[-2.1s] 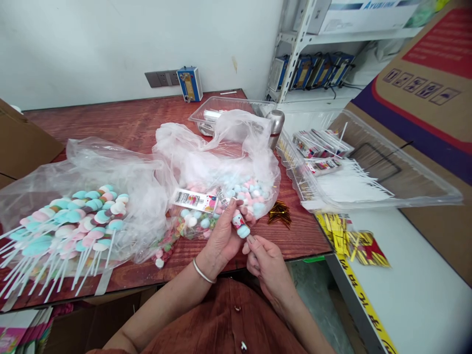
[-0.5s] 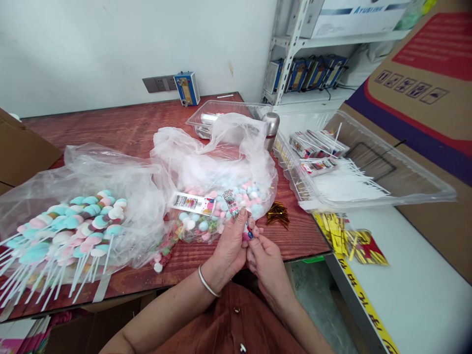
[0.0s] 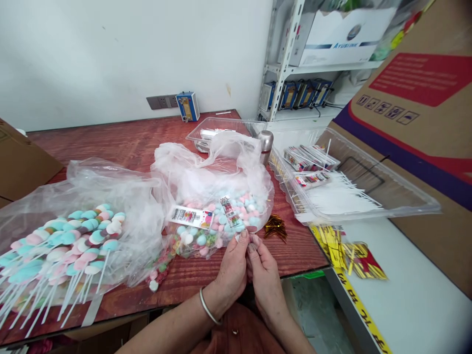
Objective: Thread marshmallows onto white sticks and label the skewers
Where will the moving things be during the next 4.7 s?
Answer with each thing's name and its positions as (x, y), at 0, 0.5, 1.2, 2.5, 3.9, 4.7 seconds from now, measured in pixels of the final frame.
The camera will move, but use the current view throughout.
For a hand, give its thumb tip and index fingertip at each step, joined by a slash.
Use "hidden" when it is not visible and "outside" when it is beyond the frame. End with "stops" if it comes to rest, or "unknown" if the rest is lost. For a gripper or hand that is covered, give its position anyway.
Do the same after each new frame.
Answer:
marshmallow skewer: (235, 221) (243, 220) (229, 226) (269, 239) (260, 224) (264, 251)
printed clear candy wrapper: (231, 214) (242, 215) (229, 221) (272, 239) (264, 220) (261, 253)
gold twist tie: hidden hidden hidden (253, 247) (250, 238) (271, 247)
left hand: (247, 228)/(252, 232) (251, 237)/(257, 243) (235, 243)/(235, 245) (245, 244)/(254, 240) (249, 241)/(259, 234) (245, 263)/(267, 278)
right hand: (249, 245)/(244, 236) (252, 245)/(250, 258) (258, 250)/(256, 260) (265, 262)/(255, 257) (252, 239)/(252, 248) (267, 256)/(272, 268)

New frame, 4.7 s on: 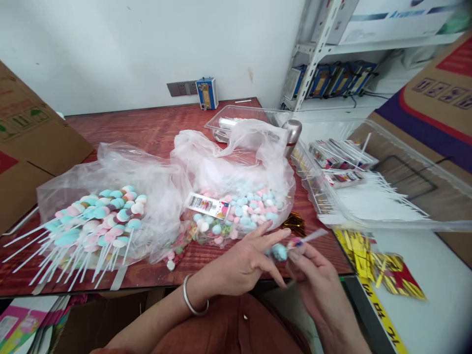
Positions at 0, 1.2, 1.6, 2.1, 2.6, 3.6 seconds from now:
marshmallow skewer: (284, 250) (145, 335) hidden hidden hidden hidden
printed clear candy wrapper: (280, 251) (145, 335) hidden hidden hidden hidden
printed clear candy wrapper: (209, 206) (207, 208) (229, 217) (238, 218) (236, 220) (241, 220)
left hand: (262, 259)/(285, 277) (158, 312)/(147, 331) (227, 214)/(236, 207) (239, 211)/(236, 214) (235, 209)/(231, 217) (243, 216)/(242, 213)
right hand: (287, 256)/(292, 269) (224, 204)/(223, 207) (238, 207)/(230, 206) (258, 220)/(259, 234) (267, 234)/(256, 228) (259, 230)/(250, 227)

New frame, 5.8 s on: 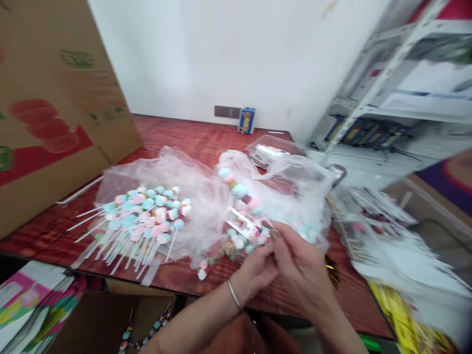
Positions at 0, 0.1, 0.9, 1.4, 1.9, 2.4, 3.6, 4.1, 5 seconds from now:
marshmallow skewer: (246, 197) (286, 215) (328, 286) (324, 296) (324, 300) (320, 297) hidden (315, 288) (299, 276)
right hand: (273, 236)/(262, 228) (316, 265)/(301, 248) (375, 351)/(344, 327) outside/(353, 331) outside/(357, 337) outside/(341, 342) unknown

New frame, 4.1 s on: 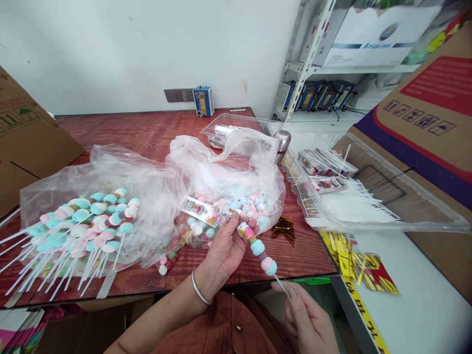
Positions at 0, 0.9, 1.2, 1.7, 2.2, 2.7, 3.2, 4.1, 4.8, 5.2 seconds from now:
printed clear candy wrapper: (233, 219) (230, 221) (231, 219) (231, 220) (229, 223) (231, 225) (231, 220) (233, 218) (241, 211) (243, 215)
marshmallow skewer: (259, 250) (246, 243) (245, 243) (244, 239) (244, 243) (244, 242) (242, 237) (241, 234) (247, 228) (249, 229)
left hand: (239, 212)/(240, 215) (239, 210)/(242, 214) (236, 209)/(241, 220) (236, 211)/(244, 222) (236, 214)/(237, 219) (233, 211)/(239, 218) (232, 207)/(238, 216) (234, 206)/(239, 215) (246, 213)/(251, 221) (246, 202)/(252, 206)
right hand: (285, 289)/(272, 286) (265, 275)/(261, 288) (259, 270)/(256, 285) (257, 262)/(255, 282) (259, 268)/(256, 278) (260, 267)/(258, 277) (254, 264)/(252, 273) (254, 260)/(251, 273) (252, 253)/(250, 265) (258, 249)/(251, 255)

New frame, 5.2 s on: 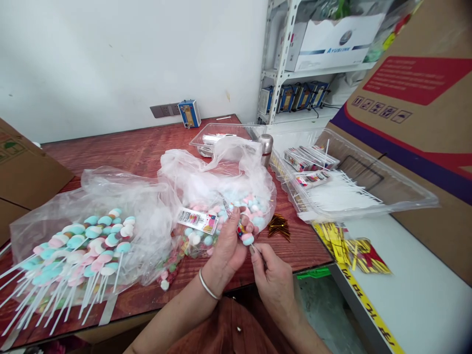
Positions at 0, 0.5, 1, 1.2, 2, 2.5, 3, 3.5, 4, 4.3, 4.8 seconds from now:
printed clear candy wrapper: (235, 218) (232, 221) (232, 218) (238, 216) (244, 219) (247, 224) (238, 224) (241, 222) (267, 229) stops
marshmallow skewer: (243, 231) (240, 232) (238, 227) (241, 220) (247, 224) (249, 229) (239, 228) (240, 226) (263, 231) stops
gold twist tie: hidden hidden hidden hidden hidden hidden hidden (282, 222) (271, 238) (257, 242) (253, 240)
left hand: (236, 206)/(243, 209) (227, 207)/(241, 215) (236, 207)/(239, 205) (250, 217)/(253, 217) (257, 234)/(260, 232) (259, 248)/(263, 249) (245, 239)/(247, 242) (237, 235)/(236, 247) (238, 234)/(250, 235) (248, 237)/(252, 228) (245, 240)/(255, 231)
right hand: (253, 250)/(249, 257) (255, 253)/(253, 268) (256, 252)/(251, 259) (257, 252)/(250, 254) (265, 241)/(264, 256) (259, 253)/(258, 265) (291, 227)/(282, 223) (288, 224)/(284, 229) (273, 240)/(271, 247) (257, 244)/(257, 251) (255, 241)/(259, 254)

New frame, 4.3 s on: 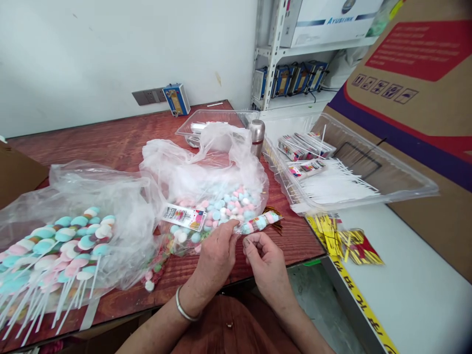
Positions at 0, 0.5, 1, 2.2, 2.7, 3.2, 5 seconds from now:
printed clear candy wrapper: (258, 222) (259, 223) (249, 211) (253, 212) (253, 211) (246, 213) outside
marshmallow skewer: (254, 225) (255, 226) (247, 215) (250, 216) (250, 215) (244, 218) outside
gold twist tie: (245, 239) (241, 238) (241, 231) (242, 232) (241, 230) (240, 236) hidden
left hand: (235, 234)/(240, 224) (232, 237)/(244, 227) (245, 232)/(244, 236) (239, 231)/(245, 231) (240, 232)/(246, 227) (245, 237)/(250, 222) outside
right hand: (245, 242)/(245, 249) (242, 238)/(247, 251) (248, 234)/(244, 231) (244, 234)/(245, 240) (243, 232)/(242, 235) (244, 235)/(243, 241) (199, 214)/(202, 209)

